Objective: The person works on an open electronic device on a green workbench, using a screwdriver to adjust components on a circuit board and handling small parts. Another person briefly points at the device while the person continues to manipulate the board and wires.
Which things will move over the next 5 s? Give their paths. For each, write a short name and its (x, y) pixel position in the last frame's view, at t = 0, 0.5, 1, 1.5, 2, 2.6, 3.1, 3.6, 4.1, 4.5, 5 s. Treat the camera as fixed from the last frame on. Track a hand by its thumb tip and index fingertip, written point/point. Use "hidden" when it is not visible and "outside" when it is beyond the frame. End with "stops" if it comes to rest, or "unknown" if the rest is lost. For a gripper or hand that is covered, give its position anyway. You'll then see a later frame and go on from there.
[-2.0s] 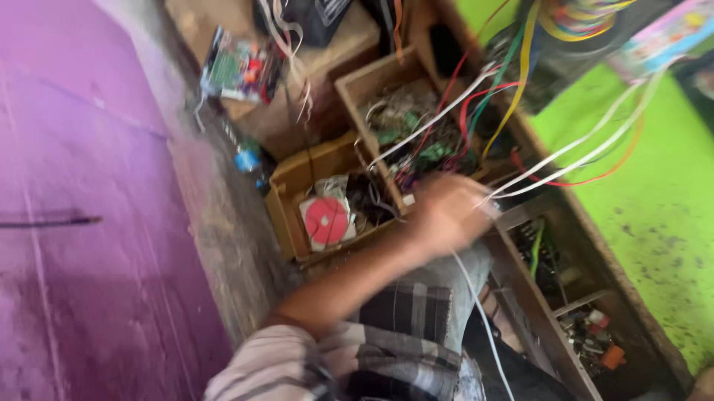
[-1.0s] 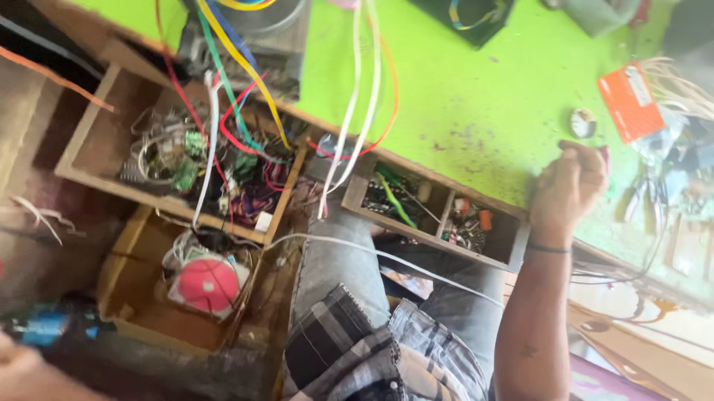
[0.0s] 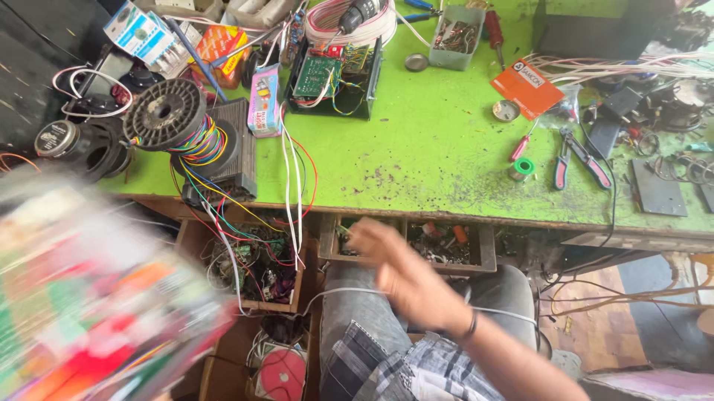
open electronic device with red front panel and green circuit board: (100, 306) (395, 186) (420, 166) (420, 166) (420, 166) (421, 166) (420, 155) stops
left hand: outside/(100, 355) (415, 240)/(399, 233) (462, 259)/(458, 230) (357, 200)/(351, 192) (355, 193)/(355, 192) (393, 199)/(376, 167) (394, 195)/(373, 163) (389, 201)/(371, 169) (386, 206)/(367, 175) stops
right hand: (383, 268)/(372, 219) (454, 202)/(458, 178) (516, 158)/(510, 152) (515, 228)/(511, 238) (507, 214)/(502, 223) (459, 218)/(487, 175) (484, 195)/(483, 181) (468, 201)/(472, 182) (448, 193)/(450, 180) (444, 193)/(447, 180) (496, 189)/(489, 193)

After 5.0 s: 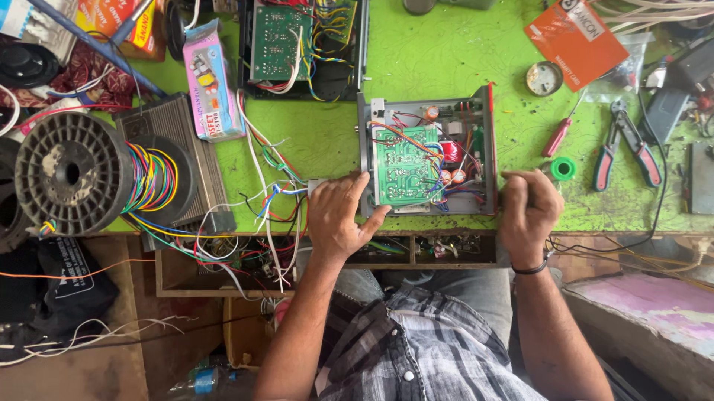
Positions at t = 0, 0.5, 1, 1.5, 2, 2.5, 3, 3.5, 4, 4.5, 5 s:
left hand: (388, 206)/(363, 174) (389, 205)/(367, 172) (389, 205)/(367, 172) (389, 206)/(366, 173) (388, 205)/(366, 173) (389, 205)/(366, 173) (388, 204)/(366, 173) (374, 234)/(354, 188) (343, 208)/(321, 193) (349, 210)/(327, 194) (346, 221)/(321, 200)
right hand: (518, 176)/(508, 176) (509, 167)/(504, 170) (510, 167)/(504, 170) (509, 167)/(503, 170) (509, 167)/(503, 170) (509, 168)/(503, 169) (509, 166)/(503, 168) (540, 283)/(527, 294) (489, 262)/(485, 275) (490, 242)/(488, 253) (470, 249)/(469, 258)

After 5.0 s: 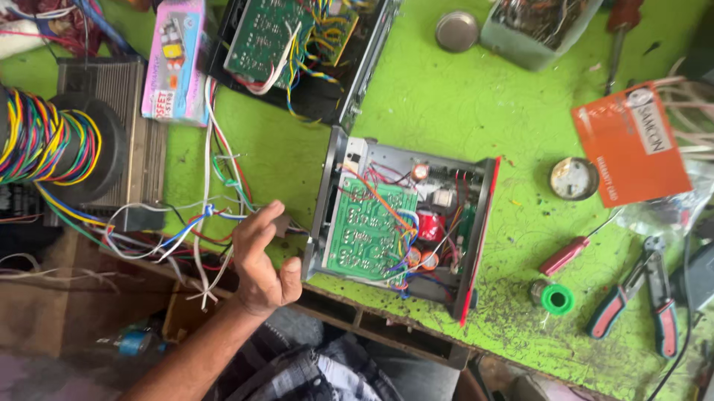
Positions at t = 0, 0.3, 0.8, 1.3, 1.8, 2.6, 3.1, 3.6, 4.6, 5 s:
left hand: (294, 257)/(270, 227) (299, 257)/(272, 224) (307, 253)/(281, 221) (330, 256)/(312, 209) (364, 258)/(350, 215) (358, 234)/(344, 200) (353, 226)/(334, 184) (363, 210)/(349, 177) (354, 224)/(343, 183) (300, 123)/(219, 68)
right hand: (443, 307)/(439, 314) (445, 298)/(441, 304) (444, 309)/(442, 313) (449, 330)/(447, 331) (478, 351)/(499, 345) (543, 338)/(536, 288) (478, 264)/(484, 255) (483, 257)/(493, 247) (477, 276)/(509, 245) (508, 273)/(511, 248)

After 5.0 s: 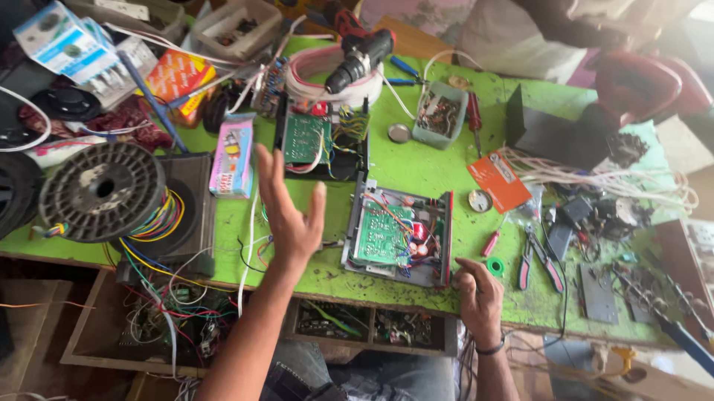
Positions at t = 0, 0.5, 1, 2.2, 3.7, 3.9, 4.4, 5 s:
left hand: (322, 185)/(277, 154) (374, 263)/(358, 232) (376, 262)/(360, 233) (356, 259)/(348, 248) stops
right hand: (464, 271)/(460, 260) (453, 268)/(455, 262) (455, 268)/(456, 262) (459, 272)/(459, 273) (459, 272)/(459, 274) (462, 272)/(460, 272) (430, 293)/(443, 265) (434, 295)/(461, 268)

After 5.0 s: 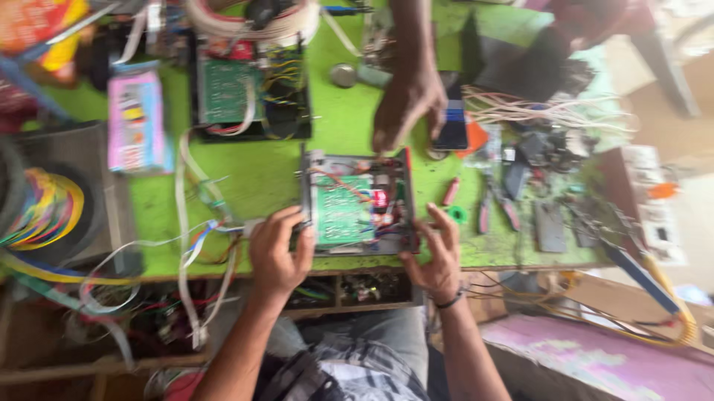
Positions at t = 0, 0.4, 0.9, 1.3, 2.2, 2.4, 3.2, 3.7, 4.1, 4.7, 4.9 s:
right hand: (398, 248)/(422, 219) (408, 240)/(420, 218) (440, 234)/(435, 225) (425, 225)/(426, 229) stops

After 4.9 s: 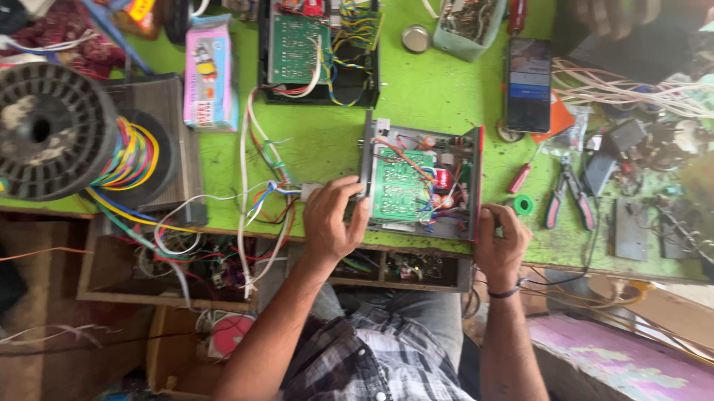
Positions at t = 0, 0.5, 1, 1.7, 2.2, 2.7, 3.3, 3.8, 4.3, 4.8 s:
open electronic device with red front panel and green circuit board: (422, 182) (408, 183) (404, 179) (388, 172) (385, 177) (386, 174) (374, 173) stops
large red-handled screwdriver: (517, 16) (517, 16) (517, 16) (517, 16) (517, 16) (517, 16) (517, 16) (517, 16) outside outside
left hand: (364, 199)/(358, 186) (401, 211)/(396, 196) (421, 230)/(428, 211) (438, 244)/(424, 204) (400, 222)/(407, 203) (410, 244)/(390, 208) (377, 230)/(363, 217) (384, 231)/(368, 220) (396, 248)/(378, 232) (390, 239)/(375, 235)
right hand: (486, 212)/(483, 211) (447, 233)/(454, 217) outside/(677, 218) (426, 243)/(433, 225) (413, 229)/(422, 222) (425, 229)/(427, 223) (499, 191)/(524, 177) (525, 32)/(531, 36) outside outside

